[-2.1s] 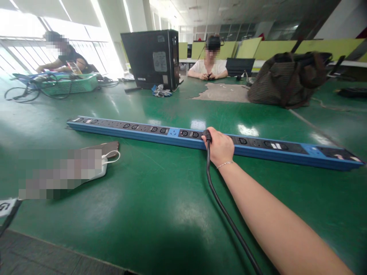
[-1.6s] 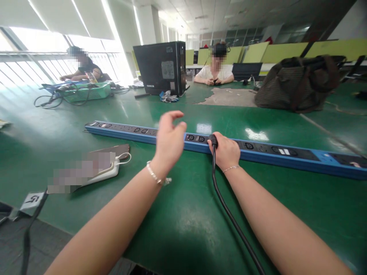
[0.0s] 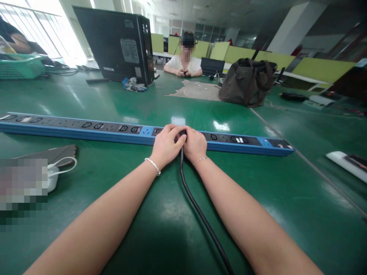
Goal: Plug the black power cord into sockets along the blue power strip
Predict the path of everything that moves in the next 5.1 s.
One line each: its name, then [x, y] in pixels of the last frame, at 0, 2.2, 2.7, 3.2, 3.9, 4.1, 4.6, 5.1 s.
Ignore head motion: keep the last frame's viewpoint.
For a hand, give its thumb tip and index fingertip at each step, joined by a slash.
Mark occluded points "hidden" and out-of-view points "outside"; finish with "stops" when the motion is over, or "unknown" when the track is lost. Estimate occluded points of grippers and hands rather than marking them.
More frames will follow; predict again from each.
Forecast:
black power cord with plug: [189, 195] [186, 197] [184, 191] [172, 184] [147, 183] [120, 179] [124, 183] [126, 184]
left hand: [184, 136]/[185, 128] [180, 134]/[184, 130] [179, 134]/[183, 130] [170, 124]/[169, 116] [149, 123]/[147, 114] [130, 118]/[126, 109] [143, 126]/[140, 120] [146, 131]/[146, 124]

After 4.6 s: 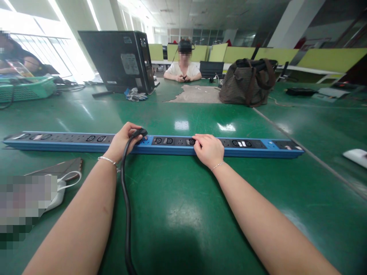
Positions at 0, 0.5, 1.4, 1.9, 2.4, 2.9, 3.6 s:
black power cord with plug: [126, 195] [128, 195] [132, 194] [133, 195] [107, 191] [96, 194] [103, 206]
left hand: [143, 136]/[140, 130] [145, 142]/[145, 134] [150, 142]/[151, 134] [149, 142]/[150, 136] [110, 130]/[99, 123] [109, 135]/[103, 128] [113, 135]/[108, 127]

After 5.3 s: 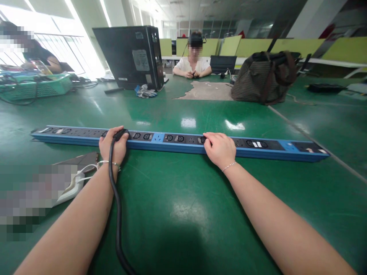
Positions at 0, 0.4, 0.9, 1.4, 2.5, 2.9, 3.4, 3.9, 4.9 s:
black power cord with plug: [117, 197] [116, 194] [116, 193] [112, 191] [139, 192] [142, 193] [151, 189] [152, 187] [154, 176]
left hand: [127, 134]/[124, 128] [128, 135]/[123, 129] [124, 133]/[119, 127] [124, 129]/[118, 123] [156, 139]/[160, 131] [157, 139]/[158, 130] [160, 133]/[161, 126] [162, 131]/[162, 124] [167, 128]/[167, 121]
right hand: [208, 140]/[203, 136] [208, 140]/[203, 136] [208, 140]/[203, 136] [208, 140]/[203, 136] [208, 140]/[203, 136] [200, 144]/[200, 137] [201, 143]/[202, 132] [201, 141]/[203, 130] [201, 140]/[204, 129]

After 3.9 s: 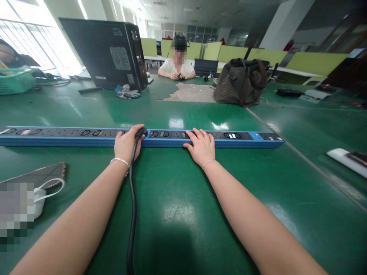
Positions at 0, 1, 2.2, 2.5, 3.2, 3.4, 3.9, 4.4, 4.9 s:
black power cord with plug: [133, 196] [135, 184] [166, 186] [167, 186] [167, 188] [167, 188] [168, 189] [169, 188] [171, 189]
left hand: [143, 135]/[144, 126] [149, 131]/[148, 123] [175, 133]/[177, 125] [175, 132]/[176, 125] [172, 136]/[174, 123] [172, 137]/[169, 123] [172, 137]/[168, 129] stops
right hand: [184, 143]/[187, 132] [185, 142]/[187, 131] [185, 142]/[187, 131] [184, 142]/[187, 131] [176, 145]/[171, 132] [177, 141]/[171, 133] [176, 138]/[171, 134] [176, 138]/[172, 132] [175, 133]/[175, 125]

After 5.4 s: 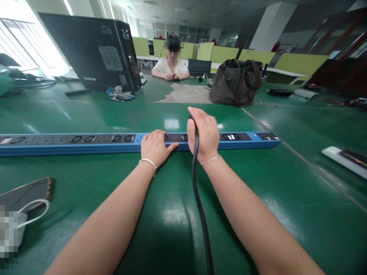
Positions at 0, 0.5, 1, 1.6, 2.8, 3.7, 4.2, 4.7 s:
black power cord with plug: [197, 195] [227, 197] [256, 207] [249, 206] [236, 200] [267, 200] [284, 201] [283, 205]
right hand: [191, 121]/[190, 109] [226, 127]/[227, 122] [225, 128]/[224, 129] [218, 132]/[219, 132] [218, 134]/[220, 132] [256, 123]/[253, 130] [250, 131]/[250, 132] [246, 131]/[248, 132]

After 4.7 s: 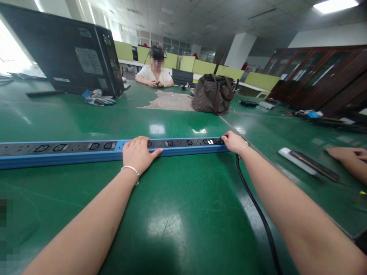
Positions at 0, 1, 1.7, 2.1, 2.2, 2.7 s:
black power cord with plug: [253, 199] [254, 204] [250, 203] [252, 203] [253, 203] [264, 200]
right hand: [223, 137]/[224, 137] [222, 138]/[225, 139] [221, 140]/[227, 140] [223, 137]/[228, 141] [222, 138]/[228, 141] [243, 128]/[241, 134]

